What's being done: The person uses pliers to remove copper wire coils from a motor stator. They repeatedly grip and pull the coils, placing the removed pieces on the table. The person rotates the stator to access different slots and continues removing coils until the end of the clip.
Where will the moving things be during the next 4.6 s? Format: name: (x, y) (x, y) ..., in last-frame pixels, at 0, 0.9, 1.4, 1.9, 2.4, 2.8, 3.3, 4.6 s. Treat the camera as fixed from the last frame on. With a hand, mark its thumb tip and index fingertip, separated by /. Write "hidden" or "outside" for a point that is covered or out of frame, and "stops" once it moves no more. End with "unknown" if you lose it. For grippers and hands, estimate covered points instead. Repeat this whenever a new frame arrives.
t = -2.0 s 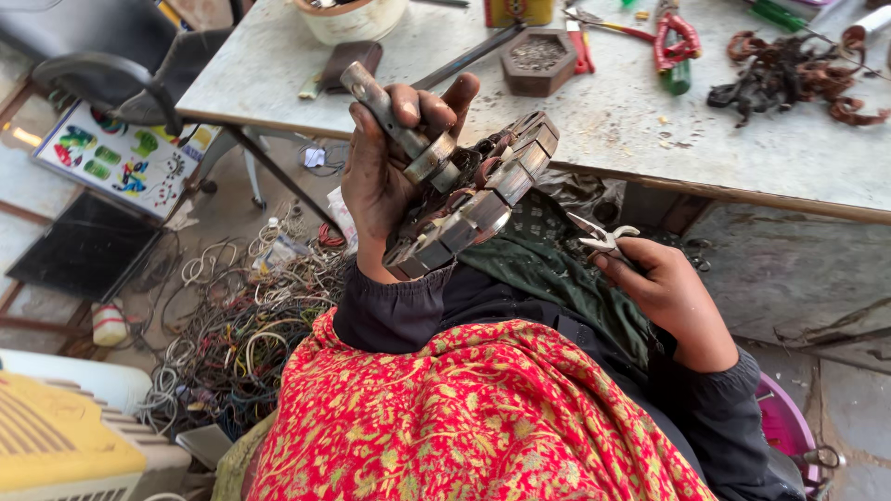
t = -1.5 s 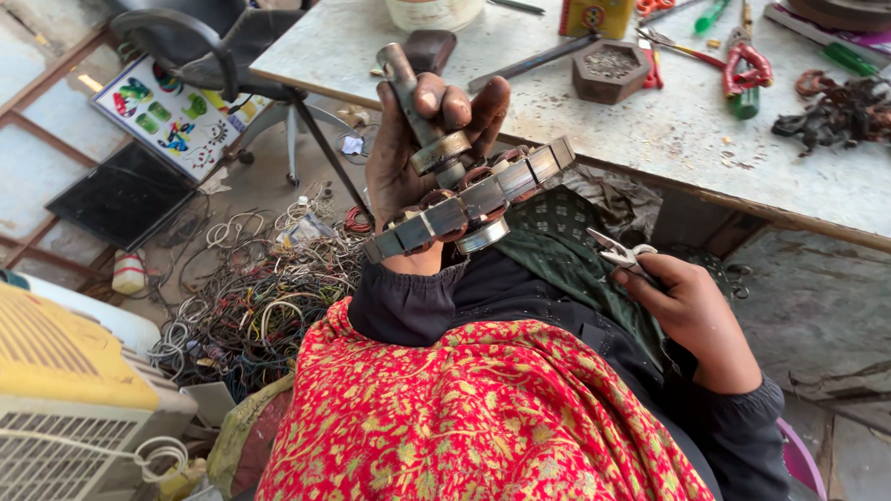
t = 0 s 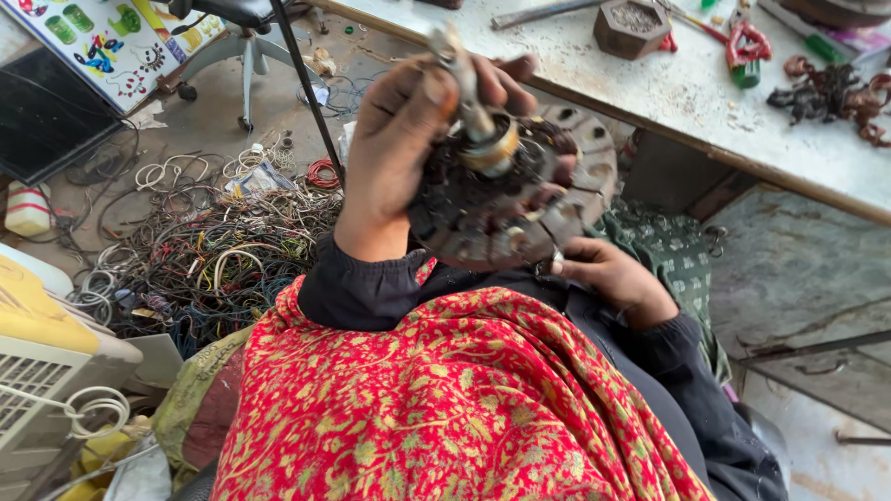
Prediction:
round slotted motor stator with shaft: (507, 181) (518, 203) (522, 212) (571, 186) (648, 106) (649, 107) stops
silver long-nose pliers: (557, 259) hidden hidden hidden (604, 198) (609, 202) (609, 198) (692, 169)
left hand: (433, 86)/(478, 109) (465, 95)/(510, 128) (479, 117)/(520, 138) (555, 118)/(582, 125) (662, 54)/(666, 55) (666, 68)/(662, 65) (660, 110)/(664, 85) (672, 105)/(667, 94)
right hand: (551, 267)/(538, 259) (559, 239)/(550, 222) (557, 253)/(548, 219) (610, 220)/(608, 205) (605, 225)/(596, 197) (604, 236)/(600, 208) (602, 239)/(595, 205) (705, 187)/(681, 192)

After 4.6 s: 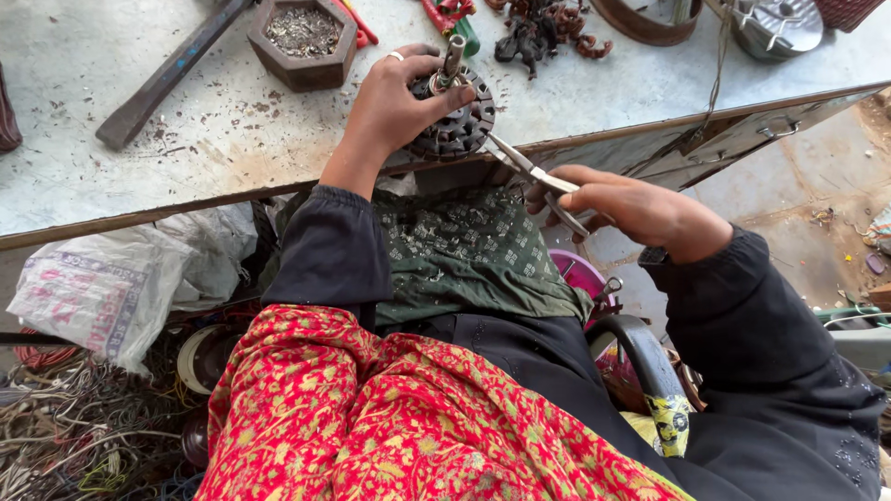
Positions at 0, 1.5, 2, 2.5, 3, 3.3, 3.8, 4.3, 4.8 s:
round slotted motor stator with shaft: (448, 111) (450, 114) (450, 111) (448, 112) (443, 116) (445, 111) (444, 96) (445, 85) (445, 95)
silver long-nose pliers: (537, 175) (501, 191) (503, 165) (497, 174) (492, 168) (500, 167) (484, 162) (548, 64) (539, 72)
left hand: (473, 101)/(449, 73) (471, 92)/(454, 83) (479, 109)/(456, 80) (466, 110)/(452, 71) (460, 107)/(456, 75) (458, 109)/(456, 63) (457, 88)/(445, 56) (467, 83)/(446, 43) (469, 86)/(444, 61)
right hand: (567, 202)/(536, 197) (499, 215)/(506, 212) (506, 180)/(524, 188) (496, 184)/(487, 195) (489, 189)/(490, 188) (493, 186)/(498, 183) (494, 171)/(502, 160) (537, 69)/(535, 77) (562, 64)/(549, 72)

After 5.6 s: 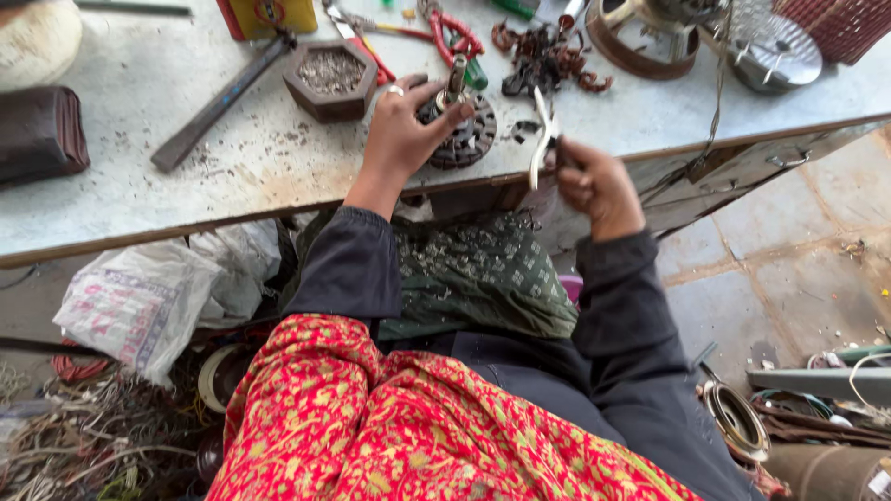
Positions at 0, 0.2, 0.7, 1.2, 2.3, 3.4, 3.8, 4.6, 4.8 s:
silver long-nose pliers: (547, 134) (551, 167) (527, 230) (515, 201) (515, 195) (529, 172) (540, 178) (531, 172) (524, 182)
left hand: (472, 117)/(439, 86) (466, 116)/(436, 81) (532, 211)/(527, 216) (465, 138)/(437, 86) (492, 108)/(465, 89) (505, 130)/(470, 85) (505, 129)/(470, 84) (502, 122)/(470, 90) (490, 119)/(470, 87)
right hand: (569, 139)/(554, 159) (565, 168)/(548, 178) (542, 227)/(511, 222) (552, 217)/(513, 218) (512, 205)/(500, 206) (543, 196)/(562, 195) (546, 194)/(574, 200) (532, 187)/(555, 194) (521, 198)/(538, 210)

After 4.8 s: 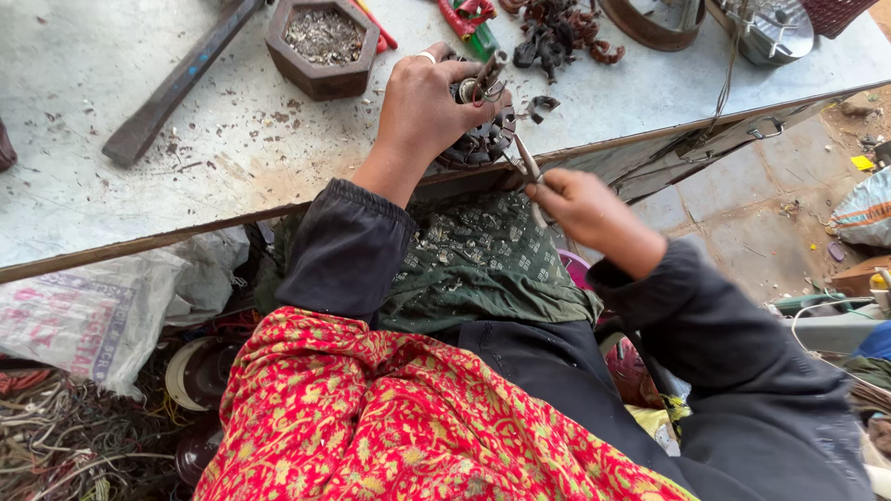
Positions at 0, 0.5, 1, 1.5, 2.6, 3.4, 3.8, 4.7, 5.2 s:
round slotted motor stator with shaft: (468, 120) (465, 120) (466, 120) (469, 119) (464, 120) (473, 118) (471, 120) (466, 112) (448, 84)
silver long-nose pliers: (532, 173) (524, 183) (522, 196) (539, 188) (521, 186) (507, 184) (506, 193) (505, 185) (553, 186)
left hand: (500, 104)/(477, 66) (508, 111)/(469, 87) (505, 116)/(466, 88) (511, 112)/(471, 87) (493, 108)/(467, 81) (505, 118)/(487, 80) (495, 113)/(488, 76) (486, 105)/(477, 69) (463, 70)/(445, 55)
right hand: (530, 190)/(544, 202) (536, 225)/(523, 194) (549, 222)/(524, 213) (550, 209)/(560, 216) (522, 220)/(527, 182) (506, 194)/(520, 203) (499, 229)/(496, 236) (487, 227)/(488, 227) (539, 206)/(552, 220)

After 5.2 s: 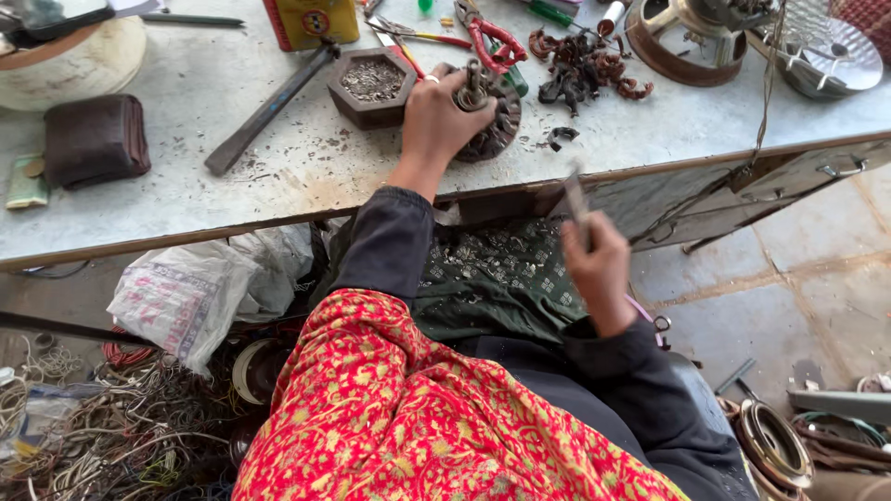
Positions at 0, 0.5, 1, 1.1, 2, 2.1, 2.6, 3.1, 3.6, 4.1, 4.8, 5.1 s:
silver long-nose pliers: (578, 206) (612, 98) (605, 99) (611, 101) (602, 123) (576, 129) (632, 134) (576, 229) (539, 239) (542, 199) (533, 179) (517, 193)
left hand: (490, 103)/(475, 91) (496, 105)/(477, 90) (497, 103)/(476, 83) (496, 103)/(477, 85) (490, 101)/(474, 85) (495, 100)/(475, 82) (494, 100)/(475, 90) (500, 109)/(474, 84) (511, 120)/(473, 83) (518, 122)/(479, 77) (511, 113)/(483, 79) (502, 112)/(471, 79)
right hand: (564, 225)/(577, 238) (606, 123)/(627, 110) (605, 119)/(615, 127) (611, 122)/(620, 127) (608, 157)/(599, 145) (581, 161)/(567, 150) (622, 153)/(617, 158) (580, 271)/(563, 247) (553, 286)/(524, 245) (558, 234)/(534, 208) (546, 205)/(524, 203) (517, 230)/(502, 211)

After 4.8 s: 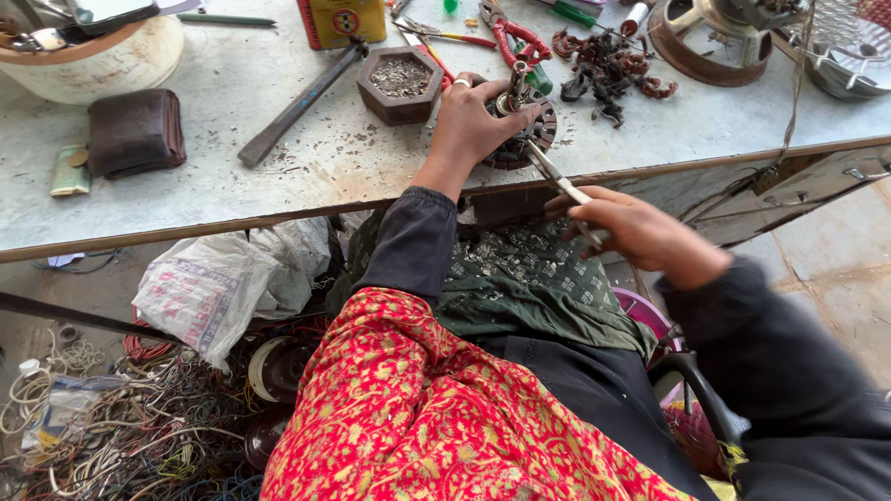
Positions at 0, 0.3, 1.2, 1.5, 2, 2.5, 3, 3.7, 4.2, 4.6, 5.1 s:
silver long-nose pliers: (561, 184) (543, 198) (554, 193) (547, 197) (561, 200) (538, 207) (531, 209) (537, 208) (552, 206) (545, 206) (533, 211)
left hand: (539, 120)/(510, 87) (530, 119)/(499, 87) (520, 121)/(492, 96) (531, 128)/(491, 98) (548, 145)/(506, 77) (536, 131)/(508, 102) (523, 132)/(503, 100) (525, 132)/(508, 86) (531, 132)/(520, 78) (528, 133)/(519, 75) (517, 136)/(510, 78)
right hand: (574, 209)/(551, 208) (544, 235)/(527, 216) (571, 215)/(552, 219) (558, 232)/(549, 226) (559, 211)/(564, 227) (531, 221)/(535, 222) (531, 229)/(519, 245) (545, 228)/(530, 243) (551, 218)/(553, 219) (538, 222)/(543, 224) (524, 228)/(529, 231)

